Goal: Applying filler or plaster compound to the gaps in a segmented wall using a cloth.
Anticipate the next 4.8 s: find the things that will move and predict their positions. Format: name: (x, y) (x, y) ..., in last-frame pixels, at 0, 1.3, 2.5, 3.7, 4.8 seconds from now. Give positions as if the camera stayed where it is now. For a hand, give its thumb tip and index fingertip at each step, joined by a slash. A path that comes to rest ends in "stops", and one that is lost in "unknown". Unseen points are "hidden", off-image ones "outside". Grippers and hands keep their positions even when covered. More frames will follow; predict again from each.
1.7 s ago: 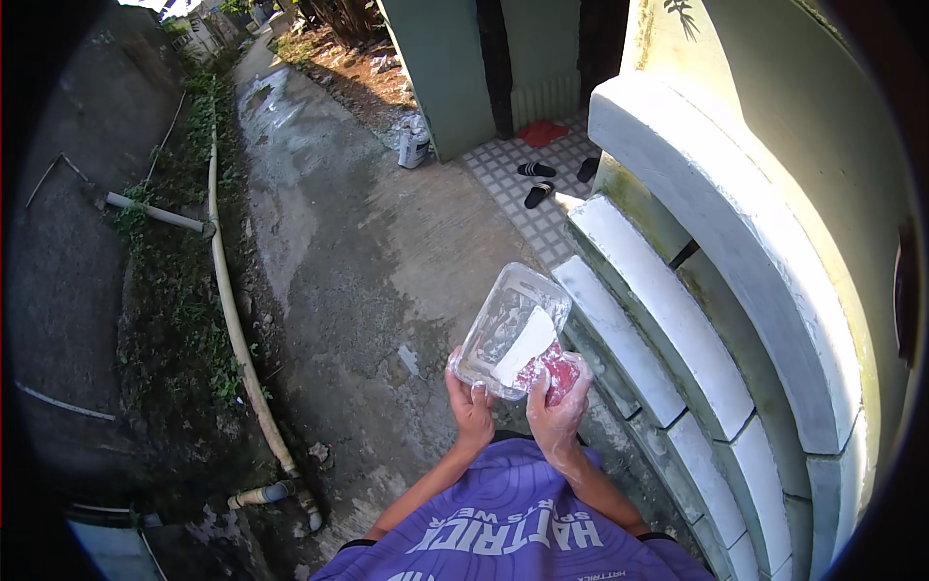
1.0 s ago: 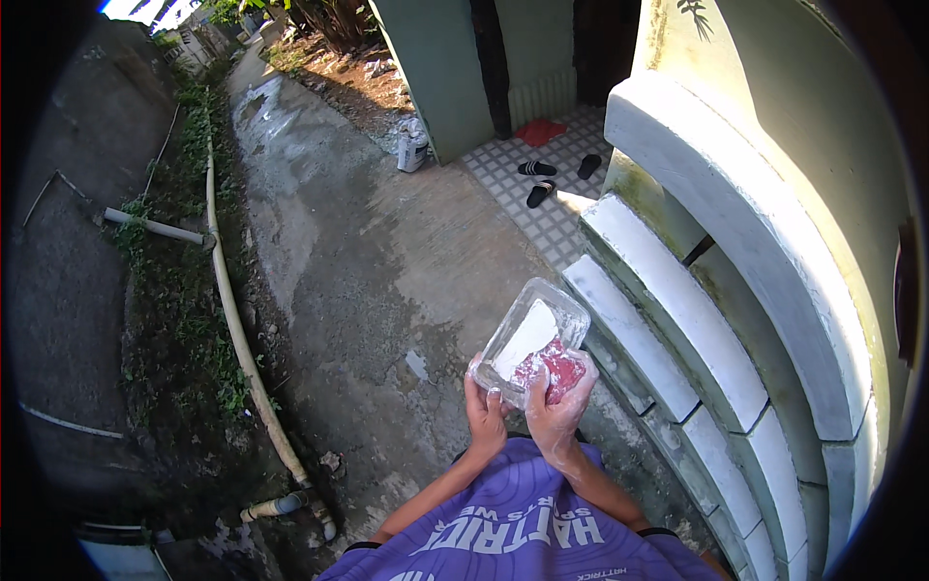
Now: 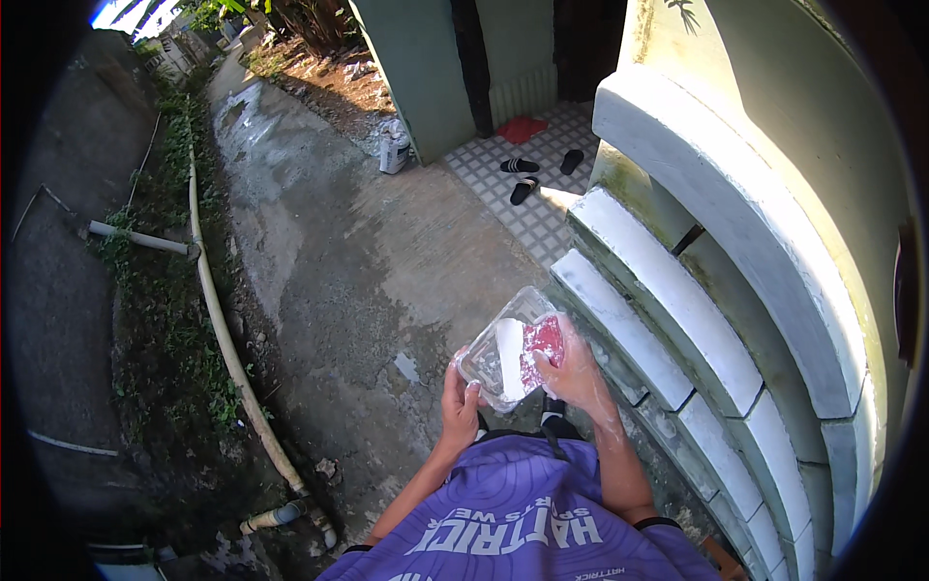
clear plastic container: (512, 346) (521, 335) (459, 354) (474, 361) (509, 352)
red and white plastic scraper: (528, 353) (574, 355) (628, 328) (625, 338) (623, 358)
left hand: (475, 383)/(459, 351) (487, 364)/(475, 346) (426, 378)/(419, 364) (441, 383)/(435, 369) (478, 376)/(469, 363)
right hand: (539, 353)/(547, 326) (582, 359)/(576, 329) (614, 335)/(620, 316) (608, 355)/(613, 326) (614, 376)/(610, 347)

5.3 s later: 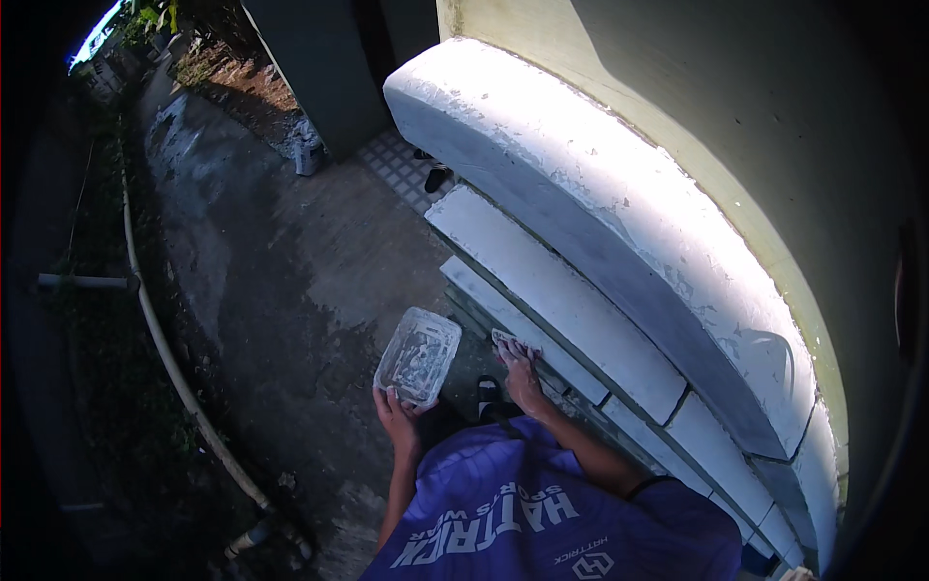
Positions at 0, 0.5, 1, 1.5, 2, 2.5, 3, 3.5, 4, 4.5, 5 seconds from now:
clear plastic container: (418, 359) (433, 342) (433, 330) (455, 318) (450, 318) (458, 335) (463, 337) (465, 342) (464, 352) (447, 361) (445, 374)
red and white plastic scraper: (514, 346) (518, 338) (511, 339) (526, 334) (503, 347) (501, 350) (503, 350) (501, 347) (484, 351) (460, 360) (453, 382)
left hand: (386, 390)/(380, 376) (391, 367)/(388, 351) (394, 350)/(395, 337) (415, 337)/(407, 322) (416, 345)/(404, 327) (422, 374)/(405, 349) (428, 373)/(409, 348) (434, 380)/(419, 353) (436, 382)/(424, 357) (424, 391)/(414, 371) (419, 394)/(416, 375)
right hand: (508, 371)/(500, 343) (512, 364)/(513, 328) (512, 353)/(505, 325) (523, 348)/(521, 327) (515, 343)/(528, 328) (516, 345)/(524, 335) (520, 343)/(525, 337) (516, 344)/(518, 337) (492, 346)/(502, 330) (461, 355)/(465, 336) (456, 368)/(456, 354)

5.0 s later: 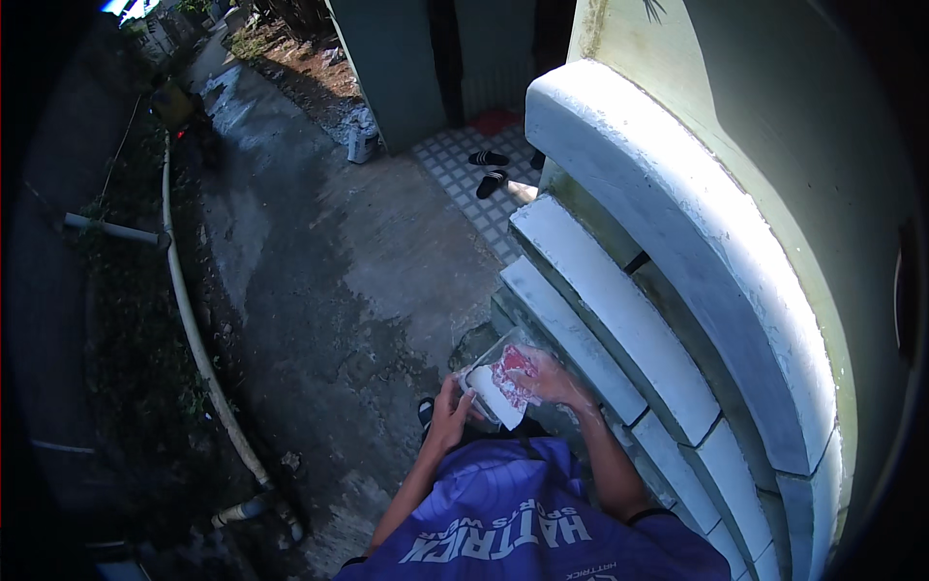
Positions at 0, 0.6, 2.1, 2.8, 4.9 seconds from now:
clear plastic container: (498, 375) (396, 370) (408, 381) (405, 380) (419, 355)
red and white plastic scraper: (505, 383) (491, 391) (555, 346) (586, 347) (533, 354)
left hand: (469, 391)/(467, 373) (359, 379)/(364, 371) (369, 392)/(375, 385) (367, 388)/(374, 381) (378, 382)/(373, 362)
right hand: (511, 370)/(511, 357) (494, 393)/(501, 385) (541, 353)/(551, 330) (565, 340)/(579, 326) (540, 358)/(546, 347)

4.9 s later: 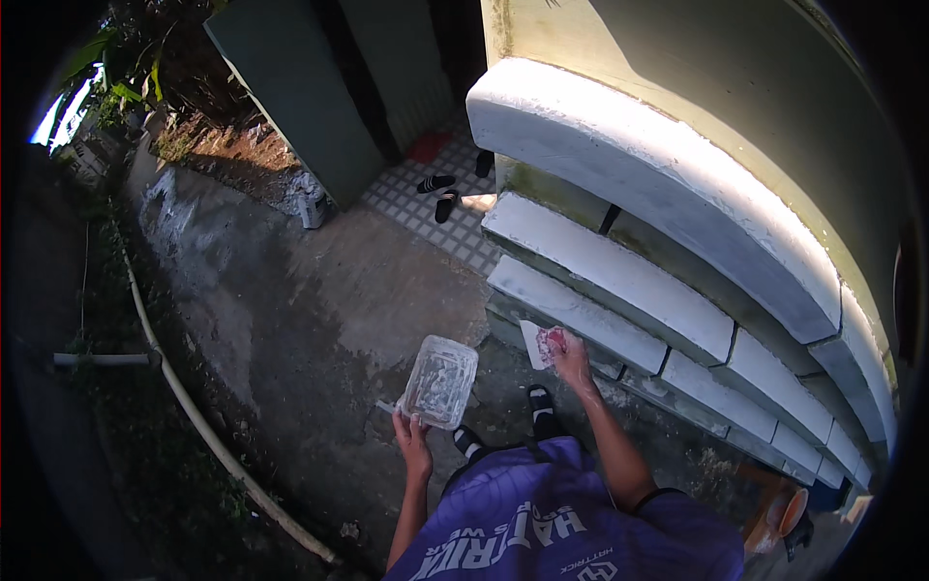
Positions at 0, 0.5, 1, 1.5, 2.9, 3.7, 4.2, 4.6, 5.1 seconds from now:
clear plastic container: (440, 382) (451, 387) (468, 409) (507, 426) (451, 446) (459, 429) (570, 450) (643, 530) (684, 567)
red and white plastic scraper: (544, 344) (507, 376) (490, 420) (524, 427) (593, 319) (536, 387) (613, 486) (665, 561) outside
left hand: (411, 420)/(399, 405) (430, 426)/(405, 402) (437, 444)/(430, 417) (469, 453)/(470, 428) (431, 481)/(434, 469) (425, 444)/(430, 435) (531, 456)/(537, 443) (618, 529)/(627, 510) (682, 556)/(684, 546)
right hand: (552, 345)/(553, 334) (520, 368)/(518, 363) (503, 412)/(504, 409) (534, 421)/(538, 408) (576, 327)/(579, 311) (539, 399)/(540, 386) (616, 482)/(616, 481) (655, 558)/(658, 553) outside

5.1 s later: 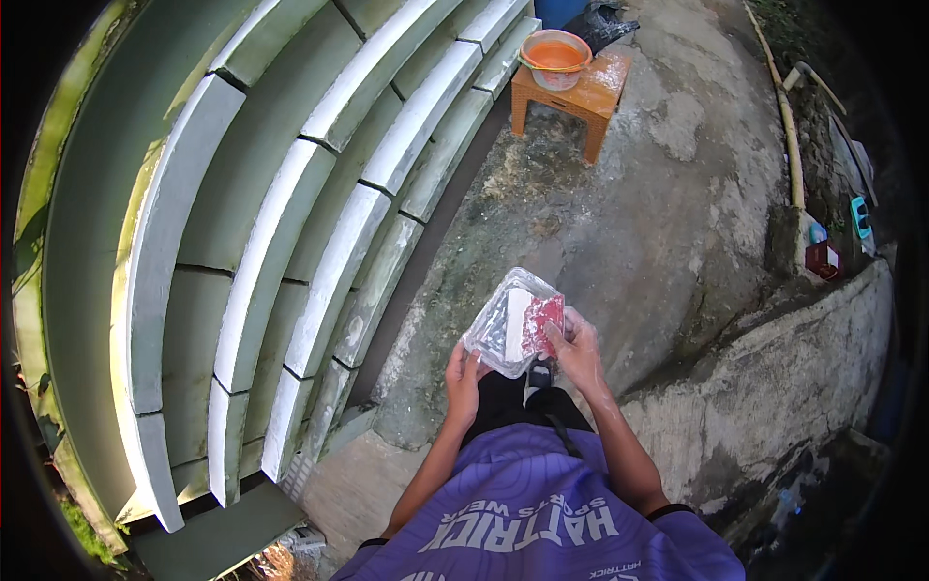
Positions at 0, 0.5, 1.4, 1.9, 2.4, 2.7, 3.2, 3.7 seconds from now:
clear plastic container: (512, 322) (579, 231) (671, 112) (634, 76) (618, 89) (638, 113) (638, 120) (613, 118)
red and white plastic scraper: (534, 325) (605, 211) (695, 87) (665, 30) (637, 33) (638, 57) (620, 80) (606, 76)
left hand: (472, 352)/(471, 336) (538, 224)/(540, 220) (655, 113)/(644, 113) (622, 80)/(612, 84) (622, 102)/(610, 108) (653, 121)/(644, 130) (655, 129)/(648, 139) (628, 130)/(622, 138)
right hand: (547, 326)/(543, 315) (620, 226)/(617, 227) (701, 101)/(696, 86) (677, 45)/(675, 36) (647, 41)/(637, 35) (644, 62)/(635, 61) (626, 84)/(622, 85) (633, 80)/(629, 83)

